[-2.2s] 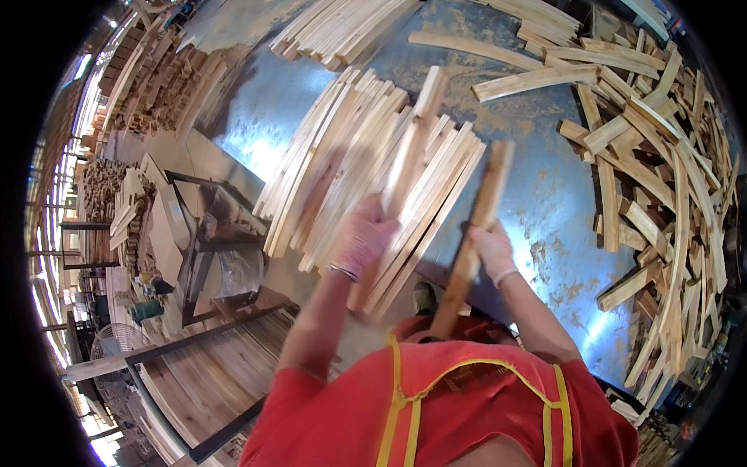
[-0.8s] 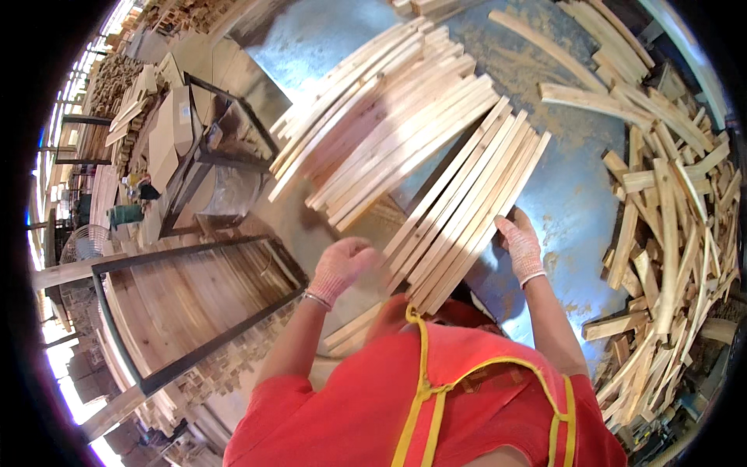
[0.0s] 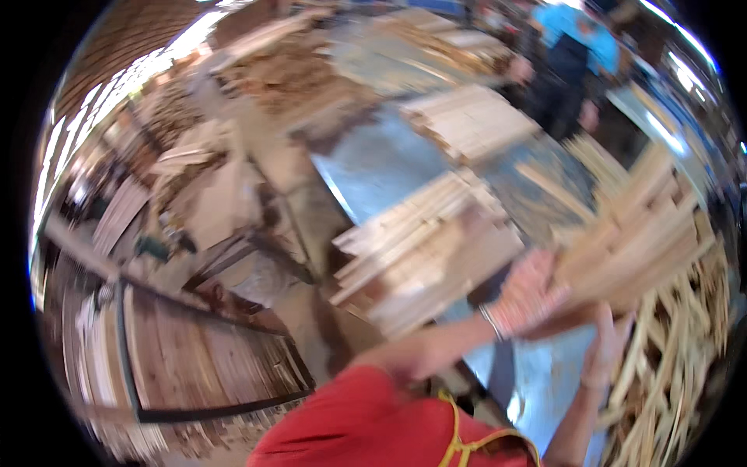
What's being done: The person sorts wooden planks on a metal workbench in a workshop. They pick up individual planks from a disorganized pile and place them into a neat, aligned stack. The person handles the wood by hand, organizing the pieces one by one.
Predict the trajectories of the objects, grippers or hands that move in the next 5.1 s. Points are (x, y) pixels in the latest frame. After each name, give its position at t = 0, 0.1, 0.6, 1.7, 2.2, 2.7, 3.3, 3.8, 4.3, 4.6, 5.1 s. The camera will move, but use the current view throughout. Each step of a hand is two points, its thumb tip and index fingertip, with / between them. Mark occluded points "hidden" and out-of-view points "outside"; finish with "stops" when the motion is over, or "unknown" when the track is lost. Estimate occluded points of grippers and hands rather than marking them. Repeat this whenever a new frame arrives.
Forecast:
bundle of curved planks: (624, 239) (636, 263) (490, 319) (487, 310) (481, 308) stops
pale curved plank: hidden hidden hidden (472, 263) (440, 262) (383, 203) (419, 224) hidden hidden hidden hidden
wide curved plank: hidden hidden (662, 357) (662, 357) (491, 288) (422, 262) (444, 259) hidden hidden hidden hidden
light wooden plank: hidden hidden hidden hidden (627, 355) (627, 355) (627, 355) (627, 361) (588, 333) (514, 333) (503, 320)
left hand: (561, 291)/(550, 253) (556, 286)/(553, 257) (450, 314)/(459, 300) (453, 292)/(445, 285) (401, 317)/(397, 304) (349, 245)/(349, 234) (403, 267)/(394, 242) (408, 280)/(420, 256) (417, 292)/(410, 250) (389, 284)/(391, 241) (396, 285)/(390, 244)
right hand: (598, 306)/(622, 288) (588, 315)/(615, 298) (499, 356)/(508, 340) (473, 338)/(491, 330) (486, 286)/(489, 285) (410, 265)/(428, 258) (437, 298)/(439, 275) (610, 357)/(624, 322) (587, 347)/(591, 326) (535, 304)/(528, 309) (531, 322)/(537, 318)

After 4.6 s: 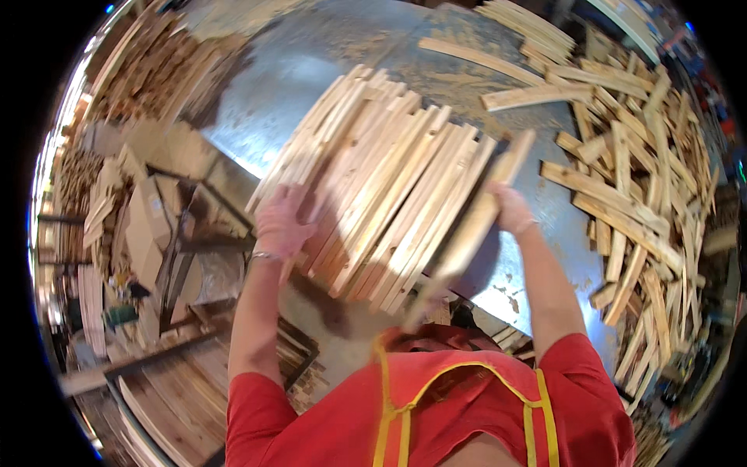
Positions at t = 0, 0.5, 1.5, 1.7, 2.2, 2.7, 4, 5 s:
bundle of curved planks: (426, 216) (426, 216) (449, 188) (455, 186) (356, 136) (327, 140) hidden hidden
light wooden plank: (473, 228) (454, 218) hidden hidden hidden hidden hidden hidden
knotty wooden plank: (607, 198) (607, 198) (607, 198) (607, 198) (607, 198) (607, 198) (607, 198) (596, 222)
light wooden plank: hidden hidden hidden hidden hidden hidden (421, 192) (488, 176)
left hand: (311, 231)/(293, 185) (318, 231)/(293, 190) (439, 252)/(415, 220) (434, 255)/(425, 220) (339, 193)/(323, 168) (333, 201)/(325, 158) (414, 238)/(414, 220) (475, 247)/(472, 210)
right hand: (486, 187)/(481, 194) (488, 211)/(494, 203) (459, 233)/(457, 216) (457, 226)/(451, 222) (356, 179)/(359, 171) (546, 210)/(562, 206) (475, 252)/(478, 233) (598, 236)/(603, 218)

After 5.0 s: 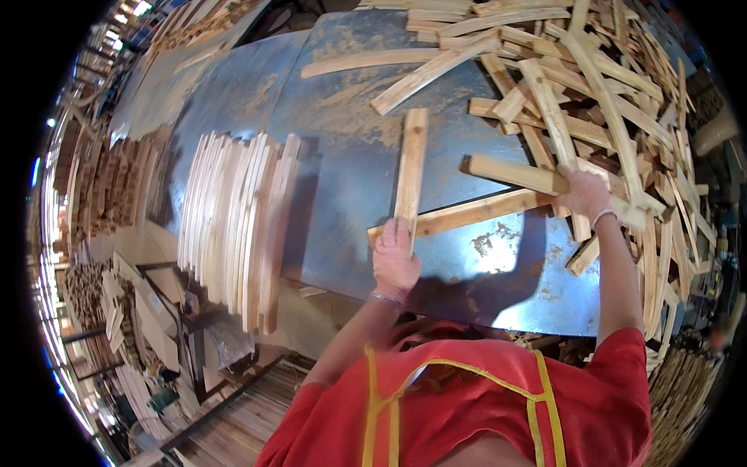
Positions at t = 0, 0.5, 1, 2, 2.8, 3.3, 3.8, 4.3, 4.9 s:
knotty wooden plank: (551, 184) (396, 231) (285, 211) hidden hidden hidden hidden hidden hidden
light wooden plank: (409, 181) (284, 226) hidden hidden hidden hidden hidden hidden hidden
tan wooden plank: (467, 214) (467, 214) (474, 212) (388, 227) (290, 240) hidden hidden hidden hidden
pale curved plank: (553, 128) (553, 128) (553, 128) (405, 230) (298, 238) (299, 213) hidden hidden hidden
tan wooden plank: hidden (537, 133) (537, 133) (537, 133) (471, 172) (298, 280) (280, 229) hidden hidden
long curved plank: (607, 111) (607, 111) (607, 111) (607, 111) (607, 111) (607, 111) (607, 111) (607, 111) (553, 151)
orange-brown plank: hidden hidden hidden hidden hidden hidden hidden (612, 237) (582, 285)
left hand: (417, 257)/(402, 222) (300, 276)/(283, 254) (292, 269)/(280, 245) (395, 252)/(387, 248) (307, 263)/(298, 238) (294, 281)/(295, 284) (261, 249)/(236, 223) (462, 218)/(466, 173) (499, 205)/(499, 195)
right hand: (557, 200)/(560, 175) (392, 212)/(393, 214) (435, 225)/(430, 193) (392, 268)/(403, 254) (451, 209)/(453, 207) (386, 247)/(382, 211) (577, 167)/(595, 149) (622, 230)/(646, 221) (556, 267)/(572, 244)

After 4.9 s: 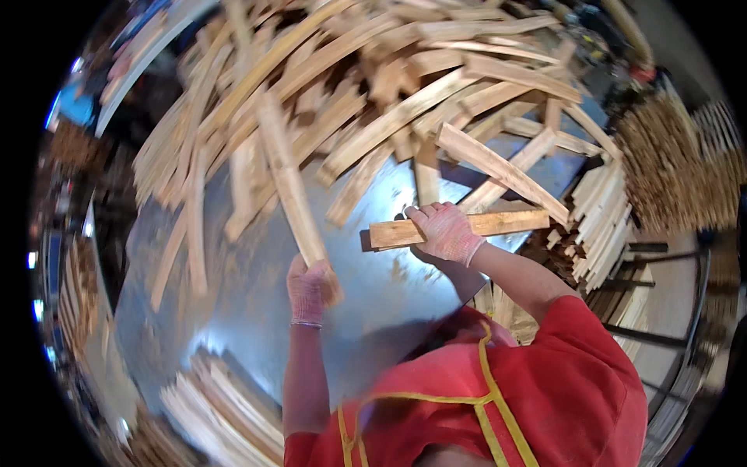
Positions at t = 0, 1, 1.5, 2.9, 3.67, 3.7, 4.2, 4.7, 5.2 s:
long curved plank: (294, 196) (249, 409) hidden hidden hidden hidden hidden hidden hidden
orange-brown plank: (461, 226) (276, 399) (261, 406) hidden hidden hidden hidden hidden hidden
light wooden plank: (504, 170) (504, 170) (358, 255) hidden hidden hidden hidden hidden hidden
light wooden plank: (508, 173) (508, 173) (508, 173) (380, 310) hidden hidden hidden hidden hidden
pale wooden plank: hidden hidden hidden (426, 185) (295, 369) (289, 383) (260, 401) hidden hidden
pair of wooden planks: hidden hidden hidden hidden hidden hidden (476, 122) (462, 127) (357, 318)
left hand: (322, 266)/(318, 256) (295, 426)/(286, 403) (283, 449)/(268, 444) (367, 363)/(343, 342) (320, 391)/(309, 392) (318, 396)/(304, 396) (316, 394)/(286, 385) (387, 354)/(366, 331) (369, 379)/(366, 365)
right hand: (418, 247)/(411, 213) (312, 372)/(283, 363) (357, 280)/(341, 247) (425, 151)/(426, 149) (342, 379)/(334, 362) (345, 362)/(337, 343) (464, 145)/(463, 152) (444, 151)/(440, 153) (388, 387)/(380, 381)

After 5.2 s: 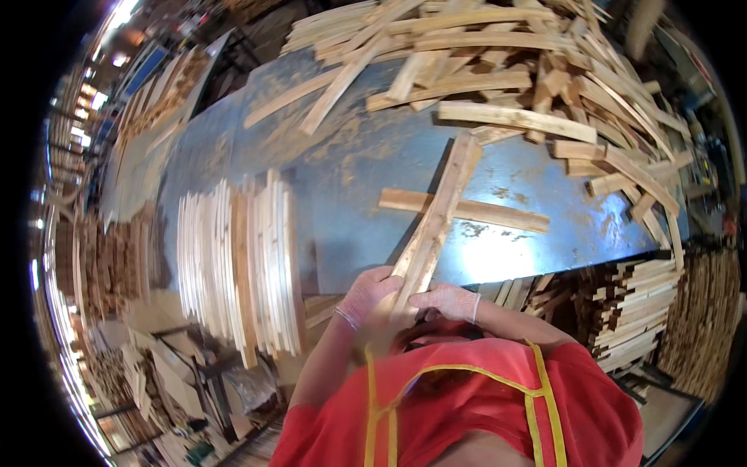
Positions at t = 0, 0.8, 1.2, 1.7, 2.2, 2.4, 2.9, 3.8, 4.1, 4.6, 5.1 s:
pair of wooden planks: (434, 222) (343, 222) (296, 255) hidden hidden hidden hidden hidden hidden hidden hidden
pale knotty plank: (516, 119) (516, 119) (519, 128) (405, 196) (310, 237) (308, 238) hidden hidden hidden hidden hidden
bunch of wooden planks: hidden hidden hidden hidden hidden hidden (587, 105) (486, 205) (454, 230) (366, 205) (362, 200)
tan wooden plank: hidden hidden hidden hidden hidden hidden (544, 87) (460, 201) (377, 235) hidden hidden
long wooden plank: hidden hidden hidden hidden hidden hidden hidden (608, 181) (608, 181) (608, 181) (585, 187)
left hand: (398, 287)/(401, 277) (343, 265)/(338, 258) (345, 268)/(324, 242) (385, 251)/(366, 226) (319, 261)/(305, 250) (319, 255)/(296, 236) (542, 78)/(524, 68) (431, 277)/(426, 267) (367, 304)/(362, 298) (383, 272)/(357, 254) (373, 269)/(353, 247)
right hand: (411, 302)/(404, 297) (386, 286)/(382, 270) (527, 133)/(523, 116) (441, 228)/(440, 199) (422, 242)/(418, 225) (530, 162)/(527, 164) (608, 106)/(598, 109) (464, 260)/(462, 244) (432, 290)/(448, 269) (423, 259)/(422, 235) (571, 189)/(574, 187)

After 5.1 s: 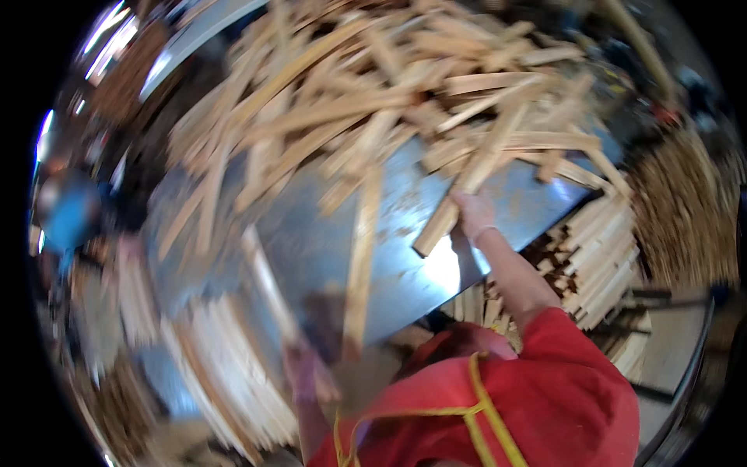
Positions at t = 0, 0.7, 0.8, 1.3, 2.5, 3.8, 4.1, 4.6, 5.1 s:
bunch of wooden planks: (274, 292) (255, 351) hidden hidden hidden hidden hidden hidden hidden
long wooden plank: (469, 181) (266, 351) (263, 346) hidden hidden hidden hidden hidden hidden
bunch of curved planks: hidden hidden hidden (523, 148) (385, 252) (358, 274) (348, 282) (311, 309) (327, 317)
left hand: (310, 348)/(287, 335) (292, 379)/(272, 376) (302, 374)/(278, 367) (431, 226)/(424, 196) (356, 328)/(339, 301) (304, 377)/(279, 366) (336, 364)/(318, 343) (324, 366)/(312, 348) (312, 381)/(293, 365)
right hand: (454, 192)/(460, 184) (290, 381)/(291, 376) (299, 345)/(302, 343) (553, 158)/(567, 167) (379, 299)/(384, 274) (370, 294)/(373, 281) (354, 311)/(376, 275) (315, 341)/(325, 309) (311, 350)/(321, 320)

